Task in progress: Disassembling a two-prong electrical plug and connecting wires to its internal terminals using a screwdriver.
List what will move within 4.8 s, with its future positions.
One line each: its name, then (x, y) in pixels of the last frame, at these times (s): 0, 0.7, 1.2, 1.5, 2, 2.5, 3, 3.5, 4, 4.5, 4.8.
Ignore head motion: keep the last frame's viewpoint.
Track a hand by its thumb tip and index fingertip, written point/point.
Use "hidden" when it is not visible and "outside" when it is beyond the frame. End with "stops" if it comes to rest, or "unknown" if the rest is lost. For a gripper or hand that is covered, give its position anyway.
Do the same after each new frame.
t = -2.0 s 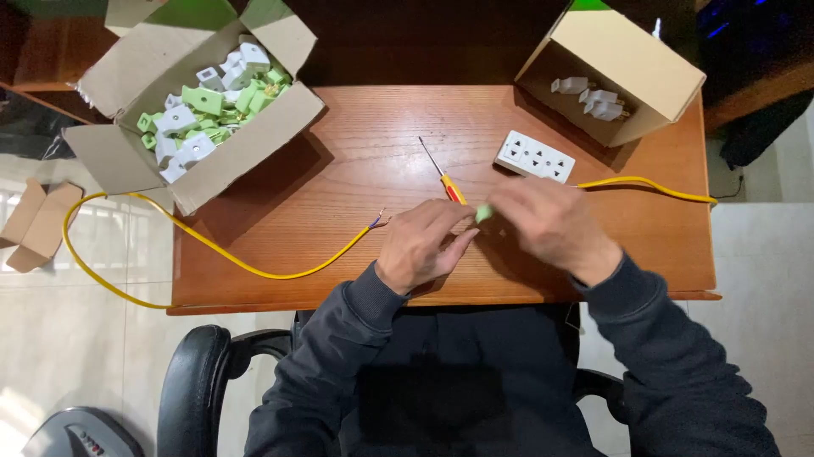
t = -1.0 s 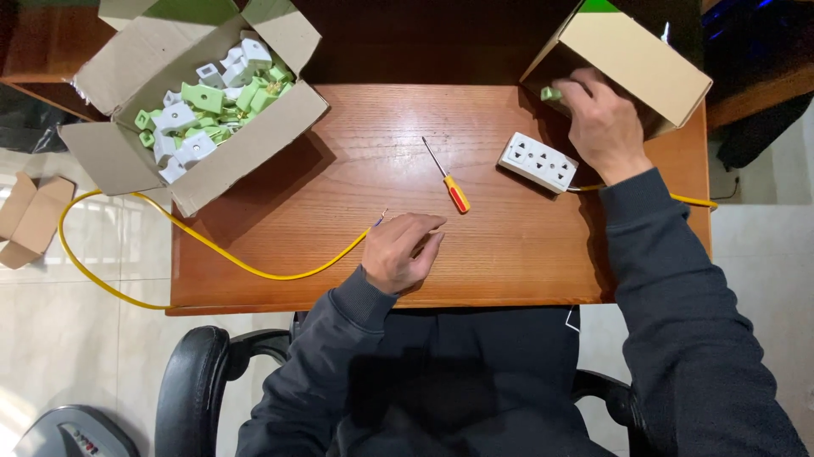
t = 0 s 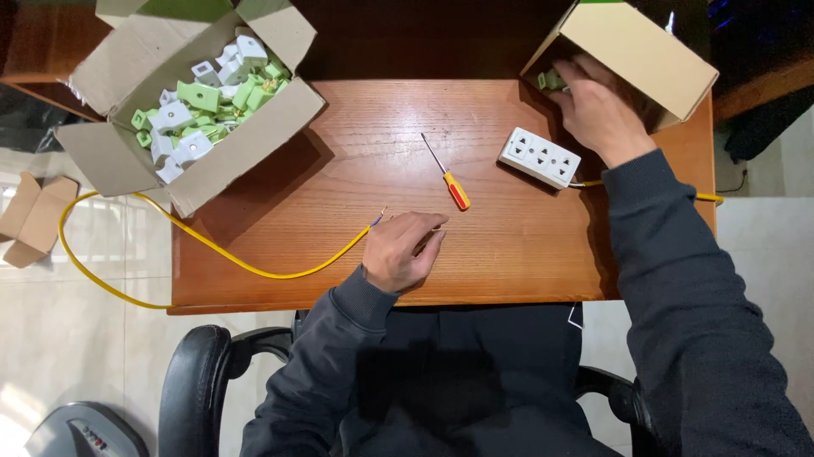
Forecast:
white two-prong plug body: (251, 49) (251, 49) (251, 49) (251, 49) (251, 49) (251, 49) (251, 49) (257, 55) (261, 57) (394, 202) (403, 208)
left hand: (441, 229)/(444, 221) (440, 228)/(444, 219) (439, 228)/(444, 220) (443, 231)/(448, 223) (426, 248)/(431, 242) (220, 132)/(208, 105) (263, 72)/(241, 47) (277, 69)/(245, 40) (263, 54)/(242, 55) (403, 211)/(400, 179) (413, 215)/(412, 201)
right hand: (557, 93)/(551, 65) (574, 84)/(548, 67) (561, 97)/(556, 66) (516, 221)/(510, 206) (462, 230)/(458, 202) (462, 230)/(460, 210) (464, 229)/(461, 209) (464, 228)/(461, 209) (465, 228)/(462, 208) (469, 219)/(466, 192) (469, 211)/(464, 190)

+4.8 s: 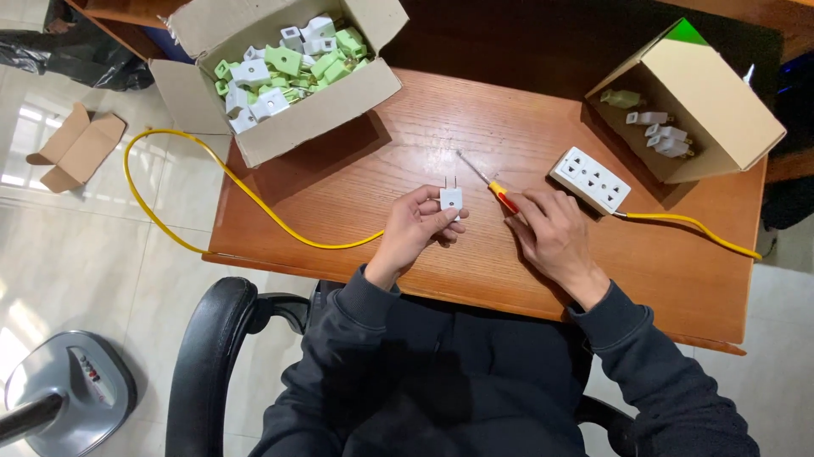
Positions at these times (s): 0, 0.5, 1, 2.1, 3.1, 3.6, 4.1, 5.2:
yellow and red screwdriver: (495, 188) (493, 185) (517, 204) (516, 228) (517, 235) stops
white two-prong plug body: (450, 201) (452, 195) (444, 196) (459, 201) (469, 213) stops
left hand: (456, 210)/(456, 197) (446, 202)/(456, 178) (425, 191)/(454, 216) (460, 214)/(457, 196) (472, 228)/(464, 218) stops
right hand: (508, 218)/(508, 196) (496, 223)/(493, 201) (530, 210)/(521, 192) (529, 234)/(516, 224) (520, 246)/(525, 229) (514, 254)/(534, 251) (510, 258)/(524, 242) (517, 244)/(512, 224)

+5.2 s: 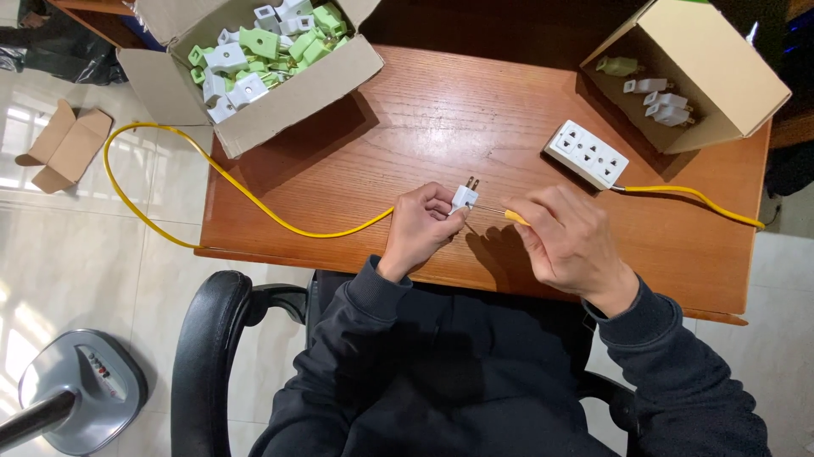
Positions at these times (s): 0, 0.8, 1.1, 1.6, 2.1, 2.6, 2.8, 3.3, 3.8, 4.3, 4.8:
yellow and red screwdriver: (511, 215) (515, 215) (513, 216) (512, 213) (515, 213) (511, 216) (511, 217) (513, 214) (548, 195) (518, 180) (503, 164)
right hand: (513, 223)/(506, 203) (513, 230)/(514, 187) (513, 232)/(510, 200) (513, 222)/(504, 195) (521, 219)/(508, 192) (506, 237)/(502, 200) (519, 226)/(500, 198) (512, 228)/(503, 197) (556, 201)/(545, 178) (517, 183)/(521, 169) (472, 213)/(482, 179)

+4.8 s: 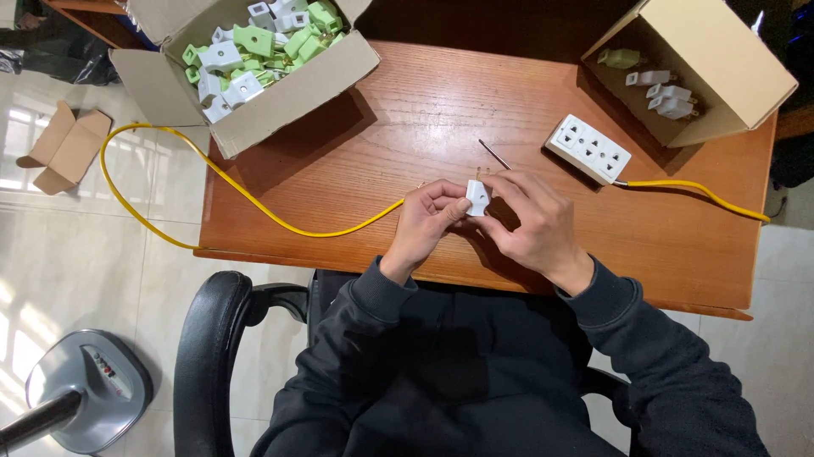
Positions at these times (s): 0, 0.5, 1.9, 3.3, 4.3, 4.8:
yellow and red screwdriver: (501, 161) (501, 161) (501, 161) (536, 204) (528, 213) (526, 210)
left hand: (468, 200)/(471, 193) (469, 198)/(474, 176) (466, 202)/(469, 184) (460, 200)/(458, 186) stops
right hand: (471, 211)/(480, 177) (467, 211)/(476, 177) (464, 221)/(473, 185) (547, 205)/(537, 199) (534, 213)/(522, 199) (533, 221)/(530, 178)

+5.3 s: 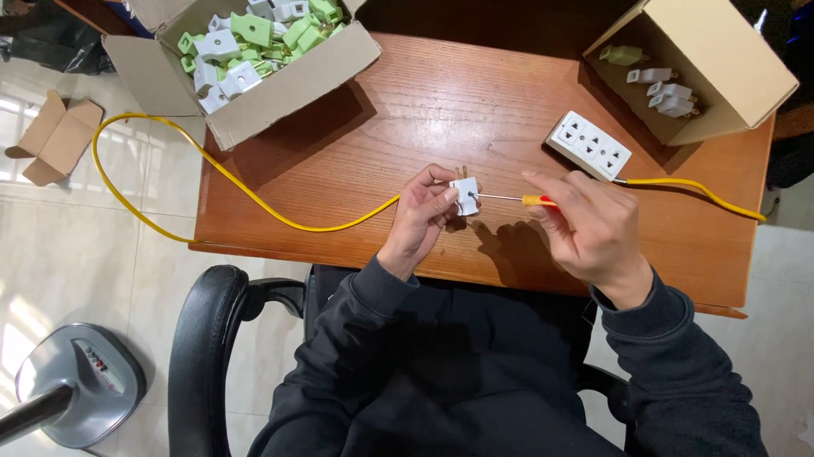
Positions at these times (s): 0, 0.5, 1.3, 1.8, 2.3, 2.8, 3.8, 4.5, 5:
yellow and red screwdriver: (529, 199) (530, 168) (516, 147) stops
white two-prong plug body: (464, 196) (457, 185) (460, 191) (461, 184) (458, 147) (461, 142) (468, 171) (457, 181) (455, 182)
left hand: (457, 188)/(457, 177) (445, 184)/(446, 172) (453, 186)/(452, 172) (456, 179)/(455, 162) (448, 139)/(451, 129) (451, 135)/(451, 125) (454, 169)/(453, 158) (450, 176)/(452, 161) (446, 180)/(448, 166)
right hand: (527, 204)/(522, 175) (532, 171)/(536, 161) (446, 304)/(443, 303) (472, 314)/(461, 314) (468, 295)/(467, 300) (465, 232)/(471, 233) (459, 201)/(469, 144) (478, 196)/(494, 150) (484, 187)/(489, 161)

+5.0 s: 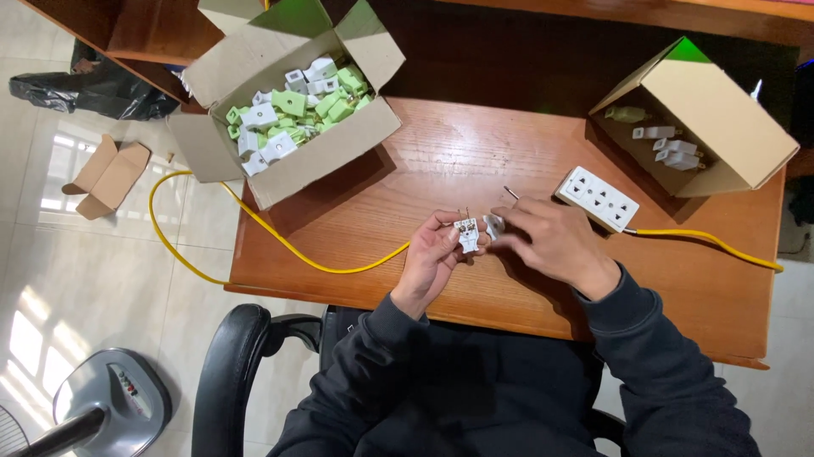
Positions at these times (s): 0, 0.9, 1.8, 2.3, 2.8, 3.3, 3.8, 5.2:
yellow and red screwdriver: (513, 194) (513, 194) (513, 194) (513, 194) (513, 194) (545, 222) (543, 228) (558, 240)
pair of brass prongs: (464, 218) (475, 233) (487, 231) (472, 212) (476, 206) stops
left hand: (458, 232)/(460, 219) (467, 238)/(475, 224) (464, 235)/(474, 222) (462, 250)/(468, 228) (472, 249)/(470, 233) (437, 233)/(426, 217) (446, 226)/(440, 223) (458, 238)/(461, 236)
right hand: (493, 240)/(498, 216) (474, 221)/(465, 215) (484, 223)/(485, 219) (471, 203)/(470, 197) (511, 222)/(508, 217) (547, 242)/(550, 226) (547, 240)/(548, 223) (466, 237)/(468, 234)

